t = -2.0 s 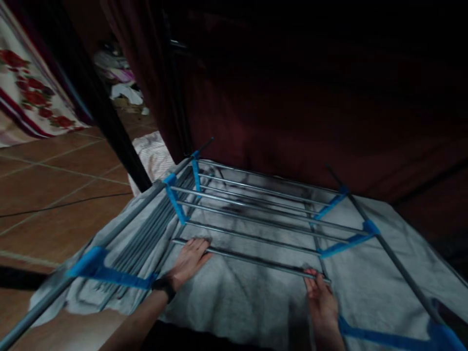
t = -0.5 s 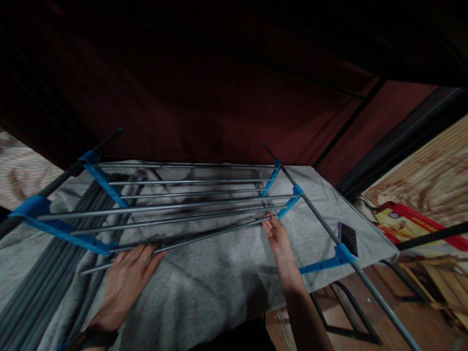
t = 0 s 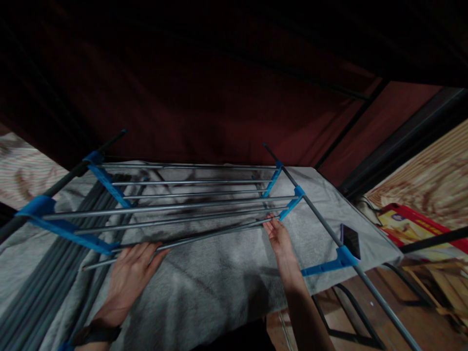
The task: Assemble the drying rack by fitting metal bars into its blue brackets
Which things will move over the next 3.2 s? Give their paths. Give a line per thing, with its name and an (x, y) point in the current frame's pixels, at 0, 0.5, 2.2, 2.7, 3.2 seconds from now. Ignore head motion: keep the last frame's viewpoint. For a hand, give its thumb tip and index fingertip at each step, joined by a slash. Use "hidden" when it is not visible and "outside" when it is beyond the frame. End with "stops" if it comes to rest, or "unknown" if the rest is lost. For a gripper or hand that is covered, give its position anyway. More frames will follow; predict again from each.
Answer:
silver metal bar: (190, 240) (187, 237) (207, 240) (199, 237) (201, 235)
left hand: (161, 254)/(164, 252) (161, 251)/(164, 249) (169, 239)/(166, 243) (175, 243)/(170, 243) (176, 245)/(172, 240)

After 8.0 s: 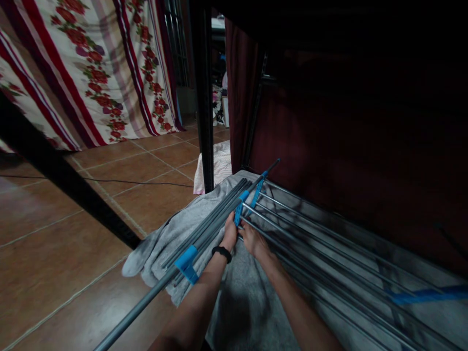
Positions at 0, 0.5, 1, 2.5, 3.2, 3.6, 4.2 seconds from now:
silver metal bar: hidden (301, 276) (304, 276) (326, 264) (326, 277) (318, 273) (322, 276)
left hand: (233, 207)/(238, 216) (232, 205)/(238, 213) (257, 250)/(263, 238) (345, 259)/(360, 261) (352, 277)/(385, 291) (366, 298)/(385, 304) (402, 316)/(408, 314)

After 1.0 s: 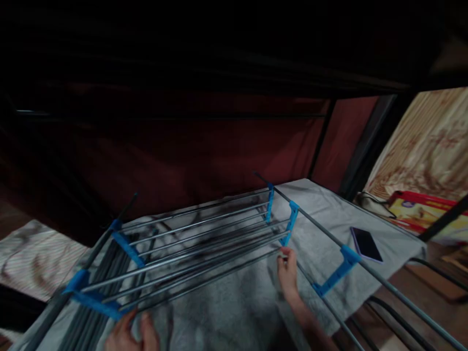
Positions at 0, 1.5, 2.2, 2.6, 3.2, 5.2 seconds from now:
silver metal bar: (216, 276) (216, 254) (216, 265) (222, 262) (225, 261) (223, 278)
left hand: (161, 312)/(163, 291) (222, 238)/(232, 228) (229, 247)/(245, 235) (250, 245)/(258, 237) (263, 236)/(266, 231) (155, 326)/(159, 316)
right hand: (278, 257)/(279, 250) (288, 213)/(284, 206) (287, 226)/(283, 213) unknown

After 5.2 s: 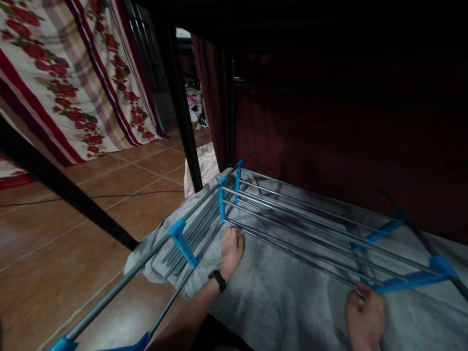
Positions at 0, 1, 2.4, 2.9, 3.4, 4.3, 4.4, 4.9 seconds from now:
silver metal bar: (289, 253) (286, 252) (281, 248) (283, 249) (285, 251) (278, 243) stops
left hand: (237, 237)/(240, 234) (227, 220)/(225, 212) (230, 213)/(229, 213) (230, 215)/(231, 211) (231, 215)/(229, 210) (270, 242)/(272, 242) stops
right hand: (349, 289)/(351, 284) (251, 224)/(250, 224) (225, 216)/(224, 214) unknown

